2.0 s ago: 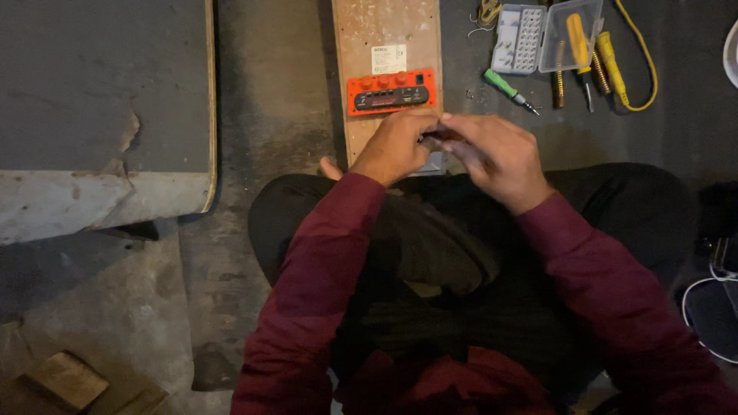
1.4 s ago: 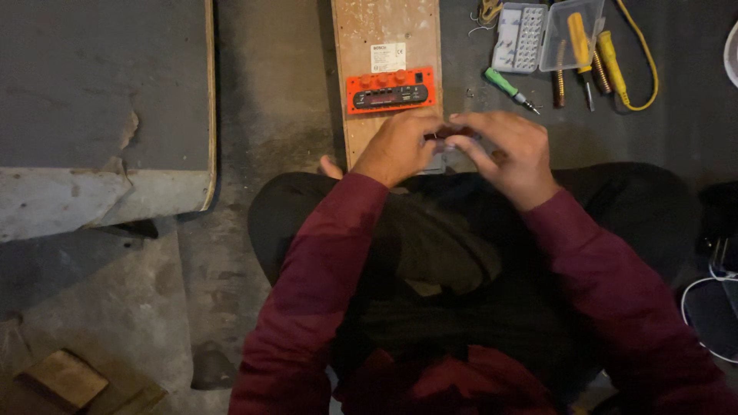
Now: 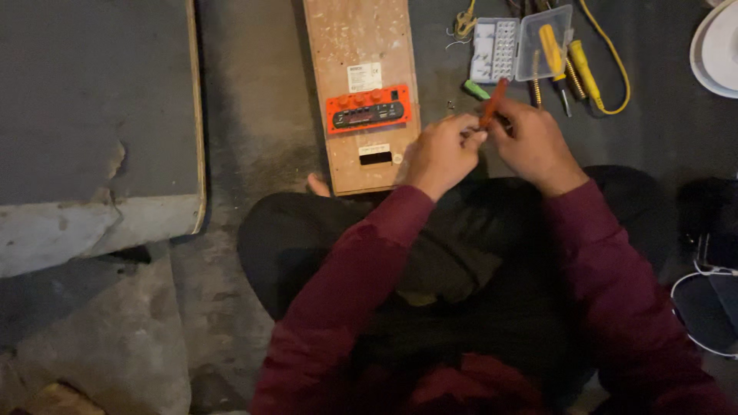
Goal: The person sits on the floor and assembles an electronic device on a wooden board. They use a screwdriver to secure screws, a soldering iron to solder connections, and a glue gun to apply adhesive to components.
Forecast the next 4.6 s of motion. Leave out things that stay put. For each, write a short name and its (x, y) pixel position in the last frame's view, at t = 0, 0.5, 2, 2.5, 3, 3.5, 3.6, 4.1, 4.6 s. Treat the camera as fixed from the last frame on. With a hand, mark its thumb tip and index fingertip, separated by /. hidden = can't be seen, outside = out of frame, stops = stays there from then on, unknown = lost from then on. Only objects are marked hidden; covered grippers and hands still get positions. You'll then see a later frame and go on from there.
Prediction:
long wooden board panel: (364, 69) (364, 69) (364, 69) (364, 69) (364, 69) (364, 69) (364, 69) (366, 62) (352, 1)
orange audio player module: (368, 110) (368, 110) (368, 110) (368, 110) (368, 110) (368, 110) (368, 110) (371, 105) (358, 37)
yellow-handled screwdriver: (555, 63) (555, 63) (566, 55) (436, 149) stops
large pliers with ribbed brass handles: (548, 53) (545, 63) (571, 33) (587, 28) (480, 42) (452, 106) (440, 118) (416, 146) (433, 132)
left hand: (481, 134)/(479, 126) (491, 131)/(486, 125) (507, 111)/(510, 92) (484, 84)/(488, 54) (448, 88)/(460, 63) (417, 98)/(425, 68) (392, 120)/(372, 79) (384, 169)/(389, 106) (370, 110)/(378, 38)
right hand: (490, 123)/(488, 110) (524, 105)/(547, 96) (587, 32)/(591, 51) (593, 65)/(591, 85) (536, 105)/(518, 117) (444, 159)/(451, 137) (447, 171)/(447, 148) (444, 189)/(440, 164) (454, 172)/(455, 143)

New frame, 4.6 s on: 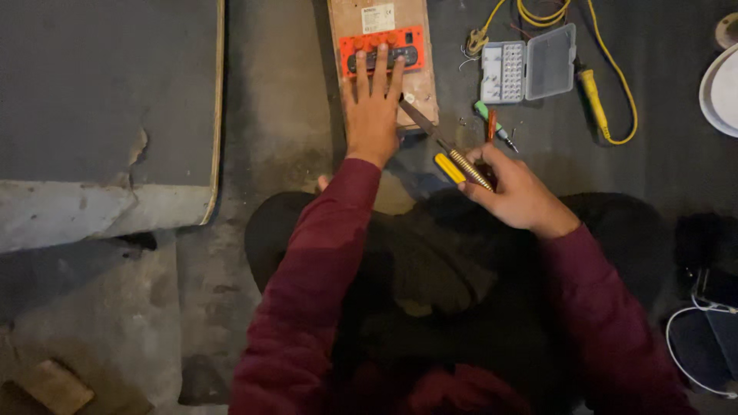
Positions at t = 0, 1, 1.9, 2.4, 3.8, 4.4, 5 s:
long wooden board panel: (378, 20) (381, 20) (381, 12) (390, 5) (398, 12) (388, 7) (387, 5)
large pliers with ribbed brass handles: (447, 148) (442, 148) (408, 131) (399, 116) outside outside outside
left hand: (386, 122)/(400, 55) (383, 120)/(340, 82) (352, 115)/(345, 99) (361, 112)/(352, 97) (365, 25)/(349, 27) (354, 18)/(340, 20) (353, 16)/(341, 17)
right hand: (463, 187)/(467, 160) (455, 185)/(454, 141) (410, 159)/(408, 127) (399, 137)/(395, 117) outside outside outside

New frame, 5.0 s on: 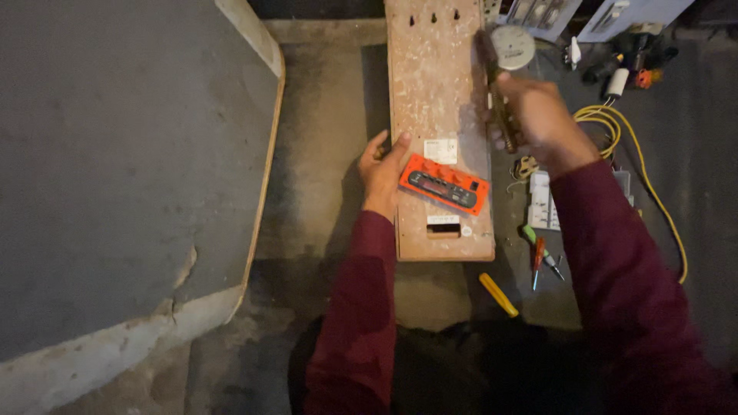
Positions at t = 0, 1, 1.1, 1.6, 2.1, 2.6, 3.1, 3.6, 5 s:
large pliers with ribbed brass handles: (497, 92) (575, 407) outside outside (593, 372) (526, 199) (503, 159) (466, 173) (466, 104)
left hand: (405, 136)/(391, 130) (443, 226)/(391, 194) (468, 237)/(400, 197) (472, 241)/(413, 193) (465, 228)/(415, 193) (459, 201)/(426, 153) (460, 202)/(425, 154) (462, 200)/(425, 155) (460, 188)/(423, 149)
right hand: (505, 67)/(487, 85) (550, 245)/(522, 237) (540, 258)/(515, 249) (527, 271)/(505, 264) (526, 222)/(523, 196) (505, 152)/(510, 95) (476, 134)/(498, 68) (439, 133)/(458, 82) (448, 112)/(469, 70)

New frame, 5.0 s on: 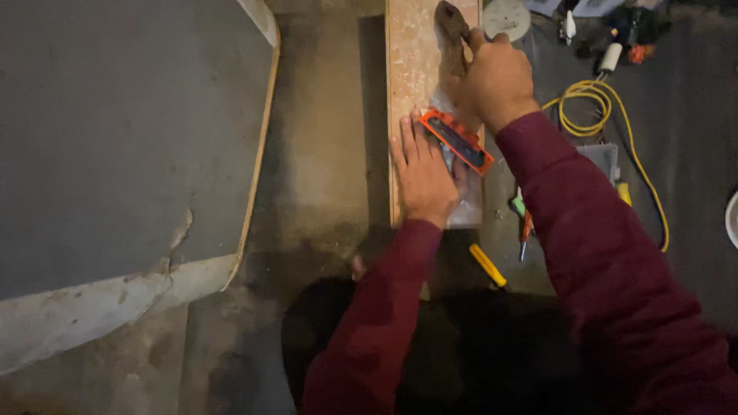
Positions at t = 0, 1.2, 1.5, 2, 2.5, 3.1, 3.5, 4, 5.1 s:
orange audio player module: (457, 142) (457, 142) (457, 142) (457, 142) (463, 165) (505, 154) (523, 154) (506, 166) (514, 173)
large pliers with ribbed brass handles: (461, 40) (520, 171) (515, 178) (509, 172) (520, 216) stops
left hand: (461, 155)/(424, 117) (461, 175)/(433, 130) (467, 178)/(432, 131) (468, 180)/(433, 132) (460, 184)/(431, 148) (457, 189)/(438, 145) (475, 204)/(471, 149) stops
right hand: (450, 80)/(471, 36) (515, 207)/(542, 173) (505, 211)/(530, 174) (498, 210)/(527, 175) (496, 189)/(511, 159) (534, 170)/(534, 156) (541, 174)/(540, 163) (512, 192)/(513, 173) (496, 205)/(497, 193)

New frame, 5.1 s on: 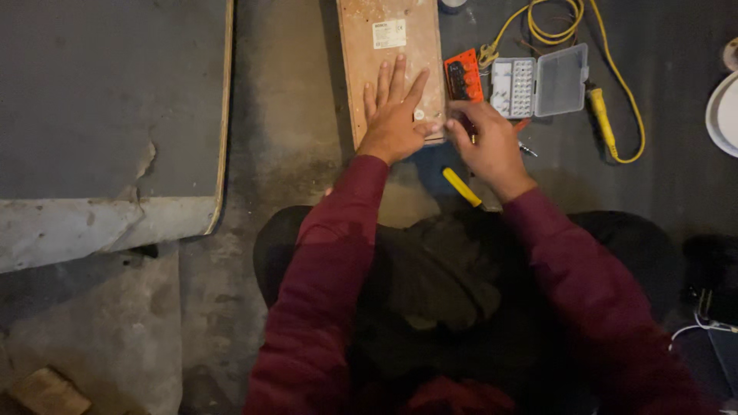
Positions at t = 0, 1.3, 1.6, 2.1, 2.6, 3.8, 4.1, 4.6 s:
small red screwdriver: (521, 126) hidden hidden hidden hidden (512, 94) (482, 96) (462, 100)
yellow-handled screwdriver: (464, 189) (472, 129) (507, 97) (498, 95) (511, 106) (461, 146) stops
left hand: (437, 130)/(426, 70) (439, 139)/(435, 79) stops
right hand: (453, 127)/(455, 115) (468, 129)/(480, 100) (521, 94)/(551, 64) (510, 92)/(541, 62) (499, 114)/(513, 88) (511, 91)/(534, 60) (482, 103)/(490, 70) (471, 100)/(471, 71)

